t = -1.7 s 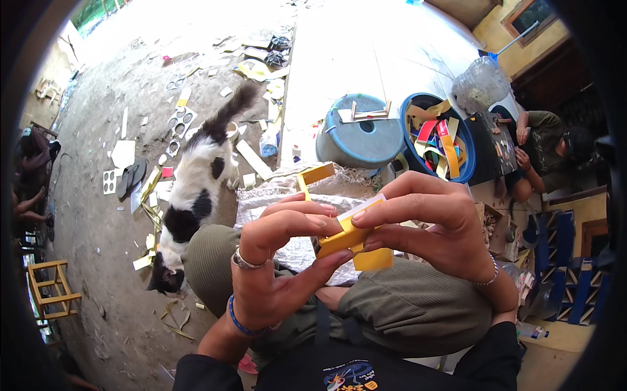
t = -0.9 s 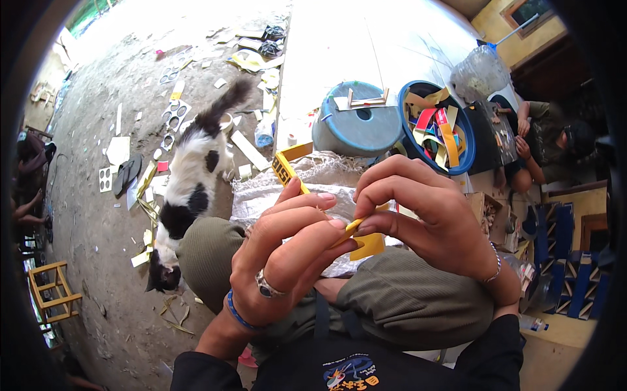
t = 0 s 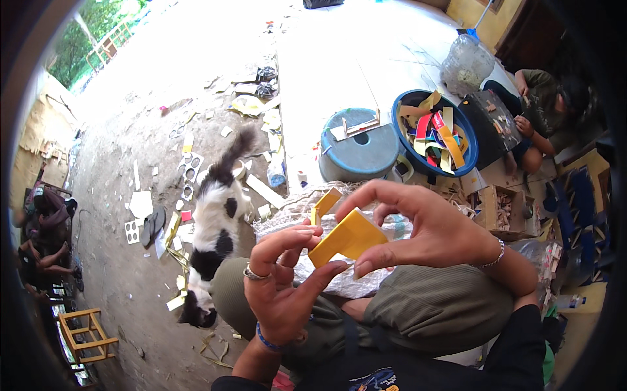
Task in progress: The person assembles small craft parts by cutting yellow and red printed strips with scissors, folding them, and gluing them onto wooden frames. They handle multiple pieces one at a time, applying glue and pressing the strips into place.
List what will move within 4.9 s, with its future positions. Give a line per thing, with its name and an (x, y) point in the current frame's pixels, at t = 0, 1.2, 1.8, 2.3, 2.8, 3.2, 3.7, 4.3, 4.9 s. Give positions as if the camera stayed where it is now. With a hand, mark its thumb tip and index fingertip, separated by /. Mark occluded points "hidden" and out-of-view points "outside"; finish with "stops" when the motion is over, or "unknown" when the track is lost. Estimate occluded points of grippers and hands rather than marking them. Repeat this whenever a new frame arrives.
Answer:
yellow-covered U-shaped wooden frame: (316, 223) (362, 265) (367, 278) (341, 288) (331, 287) (352, 289) (292, 302) (288, 230) (289, 212)
left hand: (341, 272)/(304, 235) (312, 230)/(330, 215) (339, 236)/(346, 216) (337, 242)/(349, 229) (327, 240)/(338, 225) (332, 244)/(339, 227) (336, 265)/(323, 235) (325, 239)/(332, 237) (338, 240)/(327, 216)
right hand: (360, 263)/(349, 229) (358, 219)/(349, 199) (366, 223)/(359, 213) (361, 238)/(346, 214) (362, 230)/(349, 205) (363, 231)/(349, 204) (360, 248)/(335, 225) (369, 231)/(351, 220) (352, 223)/(336, 216)

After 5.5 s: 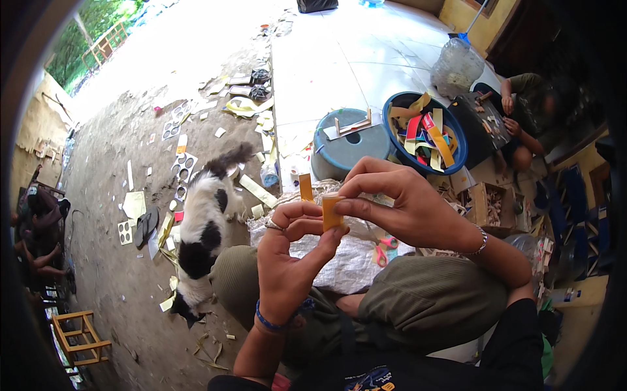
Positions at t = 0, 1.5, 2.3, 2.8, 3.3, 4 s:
yellow-covered U-shaped wooden frame: (315, 200) (339, 228) (335, 235) (358, 269) (362, 281) (349, 286)
left hand: (337, 234)/(321, 210) (351, 245)/(347, 232) (327, 232)/(317, 207) (333, 235)/(332, 214) (338, 238)/(346, 222) (334, 245)/(335, 229)
right hand: (344, 214)/(340, 205) (342, 222)/(344, 217) (338, 238)/(336, 210) (343, 228)/(341, 214) (353, 218)/(350, 210) (347, 231)/(341, 220)

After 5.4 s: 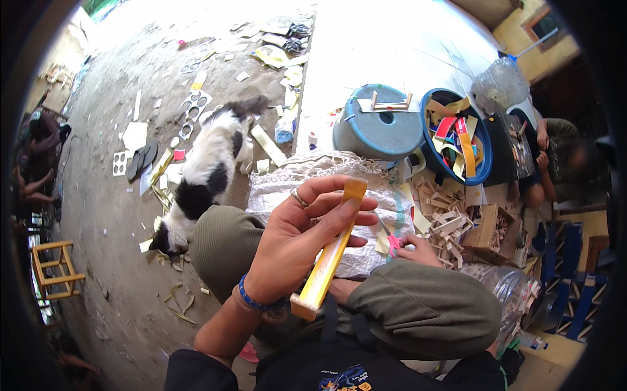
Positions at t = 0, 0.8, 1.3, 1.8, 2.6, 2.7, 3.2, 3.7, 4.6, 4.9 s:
yellow-covered U-shaped wooden frame: (328, 259) (323, 276) (324, 283) (327, 286) (326, 286) (327, 286) (330, 288) (329, 288) (326, 268) (315, 252)
pink-handled scissors: (393, 241) (454, 195) (380, 227) (383, 230) (389, 230) (391, 230) (397, 232) (396, 234) (395, 214) (374, 231)
left hand: (346, 205)/(351, 180) (339, 219)/(346, 197) (344, 233)/(354, 207) (348, 235)/(360, 209) (349, 233)/(357, 211) (348, 233)/(357, 211) (357, 235)/(362, 216) (358, 244)/(363, 227) (340, 211)/(339, 191) (305, 187)/(320, 169)
right hand: (399, 251)/(401, 248) (448, 221)/(461, 200) (392, 267)/(417, 216) (395, 268)/(423, 219) (402, 265)/(430, 229) (406, 262)/(434, 230) (418, 258)/(437, 232) (420, 258)/(439, 234) (395, 228)/(408, 220) (377, 247)/(389, 222)

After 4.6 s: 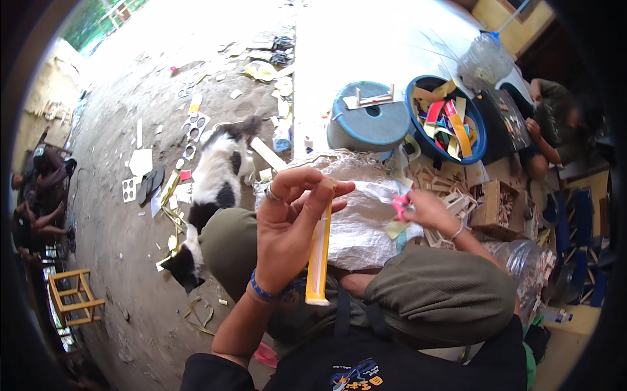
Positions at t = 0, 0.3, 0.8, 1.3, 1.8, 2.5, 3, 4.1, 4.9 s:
yellow-covered U-shaped wooden frame: (319, 249) (308, 235) (274, 216) (295, 194) (337, 146) (331, 212) (344, 218) (331, 211) (346, 216)
pink-handled scissors: (397, 203) (380, 224) (371, 230) stops
pale yellow backing paper scrap: (395, 230) (395, 230) (395, 230) (395, 230) (395, 230) (394, 229) (361, 185) (393, 201) (393, 201)
left hand: (326, 194)/(323, 177) (291, 177)/(302, 160) (282, 165)/(290, 148) (317, 165)/(334, 155) (309, 196)/(300, 156) (317, 188)/(325, 169) (347, 190)/(349, 177) (314, 192)/(311, 173) (343, 221)/(346, 198)
right hand: (398, 216)/(411, 207) (384, 238)/(392, 212) (370, 195)/(370, 167) (350, 208)/(338, 178) (370, 182)/(375, 156) (406, 222)/(409, 216) (378, 188)/(384, 181) (411, 192)/(410, 185) (414, 164)/(413, 162)

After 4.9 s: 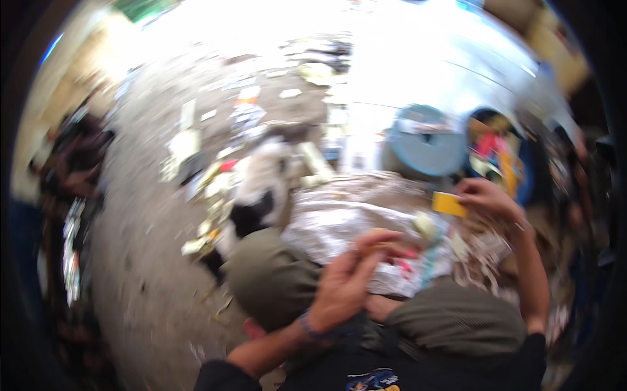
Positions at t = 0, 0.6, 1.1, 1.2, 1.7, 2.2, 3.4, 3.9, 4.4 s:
yellow-covered U-shaped wooden frame: (384, 248) (352, 286) (352, 304) (352, 308) (352, 335) (325, 152) (264, 129) (250, 137) (241, 141)
short yellow sticker strip: (449, 204) (367, 267) (374, 300) (376, 308) (361, 332) (397, 214) (296, 143) (295, 143) (289, 147)
red flip-flop: hidden (296, 255) (296, 255) (296, 255) (296, 255) (296, 255) (296, 255) (300, 255) (276, 246)
left hand: (381, 253)/(388, 230) (373, 287)/(376, 265) (349, 321)/(376, 293) (349, 327)/(376, 297) (377, 366)/(377, 342) (409, 264)/(371, 178) (287, 133)/(291, 122) (281, 135)/(282, 121) (271, 140)/(273, 126)
right hand: (459, 200)/(458, 197) (392, 280)/(385, 261) (383, 305)/(364, 298) (385, 310)/(365, 306) (388, 330)/(387, 332) (437, 142)/(416, 118) (306, 244)/(305, 239) (297, 247)/(316, 239) (275, 238)/(280, 236)

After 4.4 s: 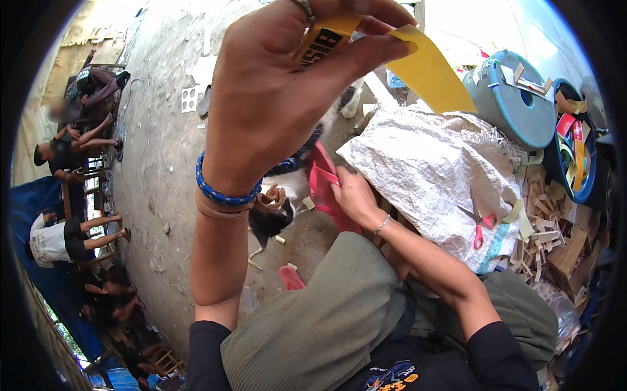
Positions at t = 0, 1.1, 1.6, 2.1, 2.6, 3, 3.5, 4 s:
yellow-covered U-shaped wooden frame: (323, 45) (444, 76) (533, 172) (522, 207) (586, 218) (576, 249) (559, 255) (566, 262)
short yellow sticker strip: (431, 74) (521, 129) (543, 156) (538, 189) (565, 254) (546, 296) (533, 303) (536, 306)
red flip-flop: (328, 191) (337, 198) (394, 244) stops
left hand: (391, 52)/(400, 26) (493, 97)/(496, 77) (513, 187)/(528, 177) (495, 222)/(521, 219) (553, 256)/(589, 240) (548, 292)/(568, 280) (527, 305)/(547, 292) (538, 300)/(555, 294)
right hand: (329, 181)/(335, 178) (328, 211)/(339, 211) (530, 216)/(532, 174) (525, 234)/(526, 206) (568, 269)/(563, 247) (552, 294)/(552, 274) (541, 301)/(541, 291) (544, 298)/(544, 288)

